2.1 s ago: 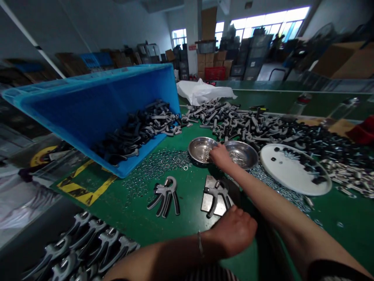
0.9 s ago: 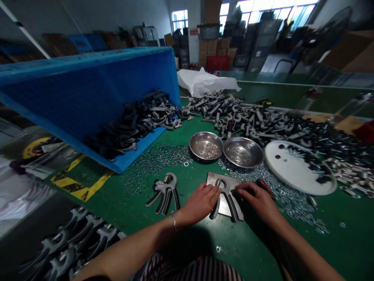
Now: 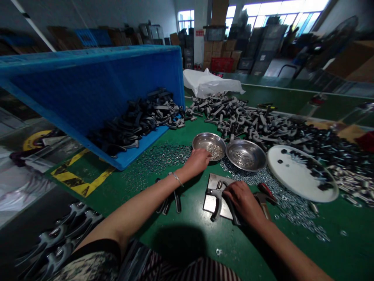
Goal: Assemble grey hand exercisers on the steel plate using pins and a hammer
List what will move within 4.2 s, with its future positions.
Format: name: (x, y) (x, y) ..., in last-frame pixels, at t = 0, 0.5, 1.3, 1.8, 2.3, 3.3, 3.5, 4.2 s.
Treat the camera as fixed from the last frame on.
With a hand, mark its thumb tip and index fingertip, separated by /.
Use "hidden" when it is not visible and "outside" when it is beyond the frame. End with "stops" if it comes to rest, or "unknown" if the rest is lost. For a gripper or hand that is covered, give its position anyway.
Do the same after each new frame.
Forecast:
grey and black hand exerciser: (221, 198) (219, 195) (220, 200) (221, 201) (222, 201) (227, 198) (228, 197) (228, 202)
wooden-handled claw hammer: (266, 215) (266, 215) (266, 215) (271, 219) (277, 225) (259, 215) stops
left hand: (210, 159)/(211, 158) (212, 151)/(211, 151) (210, 193)/(213, 193) (217, 215)/(218, 206) (200, 197)/(204, 195) (220, 178)/(220, 181) (220, 179)/(220, 181) (227, 185)/(224, 185)
right hand: (225, 192)/(225, 194) (225, 193)/(223, 193) (235, 206)/(221, 195) unknown

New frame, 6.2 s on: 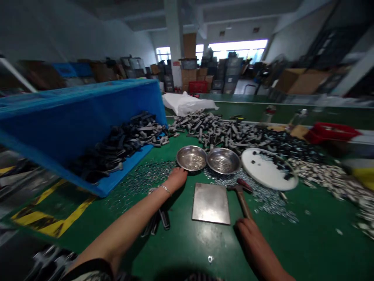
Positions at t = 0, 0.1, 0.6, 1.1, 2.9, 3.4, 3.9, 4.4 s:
grey and black short-headed exerciser handle: hidden hidden hidden hidden hidden (188, 215) (213, 237) (197, 225)
steel coil spring: hidden hidden hidden hidden hidden (217, 213) (215, 215) (196, 212)
left hand: (184, 175)/(189, 173) (188, 178)/(190, 179) (178, 179)/(183, 177) (211, 176)/(210, 176) unknown
right hand: (244, 239)/(235, 234) (256, 221)/(247, 217) (302, 181)/(311, 187) unknown

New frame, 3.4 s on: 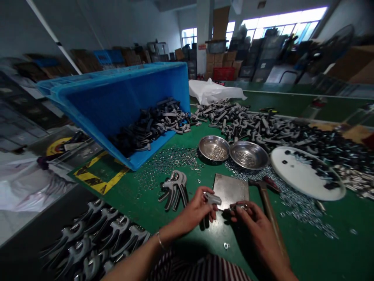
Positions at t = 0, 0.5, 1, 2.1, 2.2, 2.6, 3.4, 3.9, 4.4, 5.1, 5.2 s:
grey and black short-headed exerciser handle: (210, 203) (234, 228) (218, 214) (225, 204) (223, 200) (233, 199) (228, 208) (226, 208) (227, 211) (233, 228) (228, 211)
steel coil spring: (240, 207) (238, 208) (218, 202) (223, 194) (220, 191) (230, 189) (221, 194) (223, 196) (223, 202) (235, 224) (227, 203)
black adjustment knob with screw: hidden hidden hidden hidden hidden hidden (242, 211) (236, 212) (233, 215) (237, 215) (237, 215)
left hand: (207, 199)/(205, 190) (241, 239)/(238, 216) (222, 204)/(221, 209) (233, 197)/(234, 198) (232, 196)/(232, 197) (241, 190)/(240, 197) (232, 196)/(232, 201) (233, 202)/(232, 205) (233, 206)/(231, 208) (237, 215)/(239, 214) (232, 208)/(234, 209)
right hand: (238, 207)/(237, 205) (237, 212)/(233, 208) (205, 167)/(203, 170) (237, 215)/(235, 201) (238, 215)/(234, 197) (330, 184)/(333, 184) (245, 215)/(243, 213) (237, 215)/(236, 224) (236, 213)/(231, 230) (240, 214)/(234, 229) (237, 218)/(236, 226)

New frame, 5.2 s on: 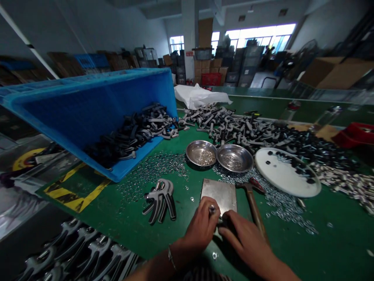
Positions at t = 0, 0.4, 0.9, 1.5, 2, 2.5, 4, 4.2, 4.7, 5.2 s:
wooden-handled claw hammer: (257, 215) (257, 215) (258, 213) (263, 219) (265, 215) (255, 204) (266, 215) stops
grey and black short-headed exerciser handle: (214, 218) (220, 213) (214, 192) (217, 194) (215, 193) (217, 195) (219, 194) (223, 190) (218, 226) (220, 236)
grey and black hooked exerciser handle: hidden hidden hidden hidden hidden hidden (212, 129) (211, 128) (199, 217) (208, 218)
steel coil spring: (212, 209) (222, 207) (226, 191) (226, 191) (225, 191) (225, 190) (234, 192) (237, 186) (222, 204) (223, 210)
black adjustment knob with screw: (224, 220) (227, 221) (219, 202) (218, 203) (218, 202) hidden (226, 203) (231, 199) hidden hidden
left hand: (216, 215)/(219, 215) (226, 206)/(227, 207) (229, 159)/(230, 161) (231, 177)/(230, 178) (218, 185)/(217, 187) (224, 204)/(217, 175) (220, 127)/(219, 129) (212, 131)/(211, 127) (205, 207)/(209, 209) (214, 218)/(218, 216)
right hand: (221, 225)/(222, 233) (228, 219)/(222, 234) (259, 227)/(259, 219) (262, 212)/(257, 215) (262, 214)/(261, 222) (250, 204)/(250, 210) (233, 189)/(231, 186) (237, 183)/(234, 182) (218, 211)/(217, 215) (220, 219)/(219, 222)

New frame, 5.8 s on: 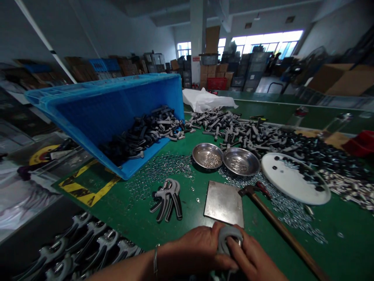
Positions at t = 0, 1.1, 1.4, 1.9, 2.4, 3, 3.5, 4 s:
wooden-handled claw hammer: (276, 223) (276, 223) (276, 223) (276, 223) (276, 223) (269, 210) (257, 216) (282, 246)
grey and black short-headed exerciser handle: (232, 261) (219, 210) (219, 210) (219, 210) (218, 212) (220, 211) (223, 208) (214, 207)
grey and black hooked exerciser handle: (224, 244) (214, 197) (214, 197) (217, 196) (222, 196) (227, 194) (228, 202) (229, 211)
steel coil spring: (237, 243) (229, 197) (229, 197) (229, 197) (228, 198) (229, 197) (227, 196) (224, 194)
left hand: (237, 267)/(231, 228) (236, 162)/(237, 163) (237, 162)/(243, 162) (216, 191)/(216, 191) (221, 194)/(220, 196) (226, 199)/(224, 200) (224, 207)/(218, 182) (212, 196)/(212, 190)
right hand: (228, 238)/(220, 235) (244, 161)/(243, 161) (242, 183)/(242, 187) (235, 190)/(236, 194) (231, 191)/(233, 195) (261, 210)/(257, 200) (248, 213)/(239, 202) (272, 199)/(272, 198)

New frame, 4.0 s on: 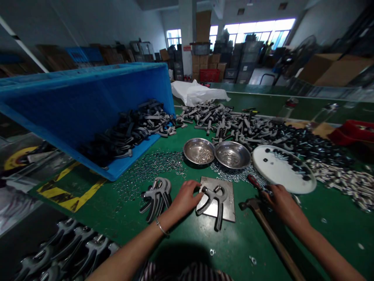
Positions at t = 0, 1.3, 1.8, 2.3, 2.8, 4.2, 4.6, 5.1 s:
wooden-handled claw hammer: (271, 237) (271, 237) (271, 237) (268, 231) (264, 226) (259, 217) stops
grey and black short-headed exerciser handle: (207, 202) (215, 207) (217, 211) (217, 211) (221, 209) (214, 206) (212, 205) (211, 205)
grey and black hooked exerciser handle: (221, 205) (212, 196) hidden hidden hidden (225, 208) (228, 216) (222, 208)
red-handled pliers: (257, 185) (254, 183) (254, 183) (254, 183) (254, 183) (231, 182) (218, 178) hidden
left hand: (203, 193)/(203, 186) (216, 201)/(211, 186) (219, 194)/(215, 189) (217, 194)/(211, 185) (221, 208)/(222, 191) (217, 206)/(212, 194) (218, 206)/(212, 195) (211, 200)/(208, 188)
right hand: (263, 192)/(262, 191) (231, 190)/(232, 195) (219, 183)/(222, 189) (229, 188)/(230, 184) (265, 217)/(261, 215) (226, 182)/(229, 183) (215, 181)/(219, 182) unknown

